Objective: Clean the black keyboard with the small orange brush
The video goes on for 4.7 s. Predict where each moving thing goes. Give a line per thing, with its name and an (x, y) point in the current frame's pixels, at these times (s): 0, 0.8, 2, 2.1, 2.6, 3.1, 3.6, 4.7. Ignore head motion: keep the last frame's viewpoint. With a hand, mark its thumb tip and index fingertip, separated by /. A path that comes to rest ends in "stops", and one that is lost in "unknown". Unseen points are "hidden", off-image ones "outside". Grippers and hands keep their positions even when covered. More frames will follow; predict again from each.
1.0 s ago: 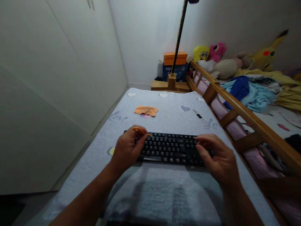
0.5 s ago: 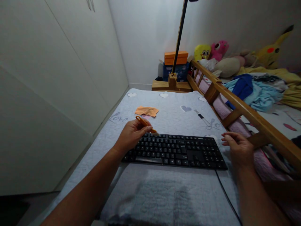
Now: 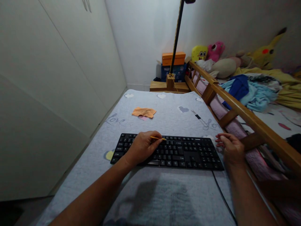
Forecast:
small orange brush: (158, 138) (141, 135) (139, 136) (139, 136) (126, 132) (120, 130) (111, 129) (108, 129)
left hand: (161, 140)/(163, 142) (143, 136)/(143, 139) (143, 137)/(144, 139) (142, 137)/(143, 140) (132, 134)/(131, 137) (125, 132)/(123, 137) (116, 129)/(115, 133) (111, 126)/(112, 129)

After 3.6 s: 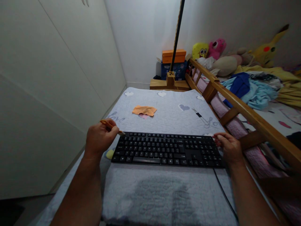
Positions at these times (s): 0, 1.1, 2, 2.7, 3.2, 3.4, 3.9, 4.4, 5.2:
small orange brush: (112, 127) (108, 127) (105, 127) (106, 130) (104, 129) (107, 128) (107, 131) (105, 138) (99, 142)
left hand: (117, 127)/(115, 131) (112, 124)/(113, 127) (108, 124)/(110, 129) (109, 126)/(111, 134) (107, 125)/(109, 133) (109, 124)/(111, 132) (110, 127)/(110, 136) (108, 133)/(108, 143) (104, 138)/(105, 146)

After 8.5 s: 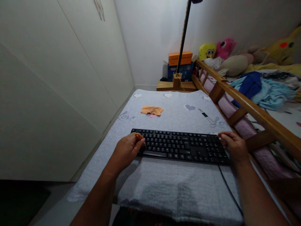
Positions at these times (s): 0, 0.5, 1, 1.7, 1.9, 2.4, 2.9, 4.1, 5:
small orange brush: (139, 137) (152, 137) (160, 139) (166, 141) (170, 147) (185, 162) (174, 146) (169, 142) (177, 144)
left hand: (143, 140)/(144, 143) (155, 140)/(153, 146) (162, 137)/(162, 142) (168, 142)/(170, 144) (173, 147)/(174, 149) (177, 161)/(173, 163) (144, 131)/(147, 129) (136, 126)/(137, 129) (136, 127)/(136, 130)
right hand: (220, 135)/(219, 135) (220, 135)/(219, 136) (220, 135)/(219, 135) (219, 133)/(217, 133) (195, 149)/(195, 144) (181, 160)/(184, 166) (171, 145)/(169, 149) (168, 141)/(167, 145) (177, 142)/(177, 147)

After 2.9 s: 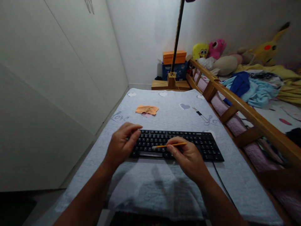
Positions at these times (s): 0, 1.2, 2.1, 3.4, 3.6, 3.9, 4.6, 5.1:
small orange brush: (170, 146) (165, 142) (173, 144) (205, 148) (189, 151) (190, 151) (189, 152) (195, 152)
left hand: (139, 131)/(142, 129) (131, 127)/(132, 129) (131, 127)/(131, 131) stops
right hand: (167, 145)/(165, 149) (164, 140)/(163, 144) (173, 142)/(173, 146) (201, 145)/(201, 149) (188, 148)/(189, 153) (188, 149)/(188, 153) (187, 150)/(187, 155) (195, 149)/(194, 153)

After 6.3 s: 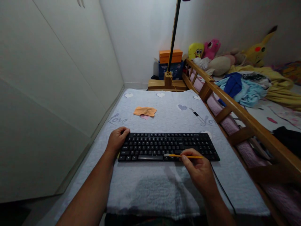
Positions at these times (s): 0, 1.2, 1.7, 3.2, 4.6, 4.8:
small orange brush: (183, 156) (160, 155) (176, 155) (187, 158) (208, 161) (206, 159)
right hand: (182, 155)/(181, 158) (159, 155)/(158, 159) (174, 154)/(174, 159) (186, 157)/(184, 161) (206, 158)/(204, 161) (206, 159)/(203, 161)

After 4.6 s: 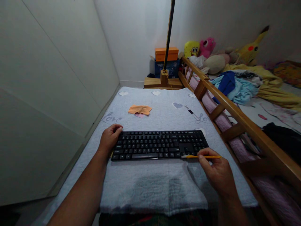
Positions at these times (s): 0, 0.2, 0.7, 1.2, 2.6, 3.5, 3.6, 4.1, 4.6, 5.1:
small orange brush: (201, 157) (199, 155) (202, 158) (202, 156) (200, 160) (205, 160) (208, 157) (209, 157) (213, 155) (213, 156)
right hand: (199, 154)/(197, 158) (199, 155)/(196, 157) (201, 155)/(198, 158) (202, 155)/(199, 158) (200, 158)/(198, 161) (204, 157)/(201, 162) (206, 155)/(203, 158) (208, 155)/(204, 157) (212, 154)/(209, 155) (213, 156)/(210, 158)

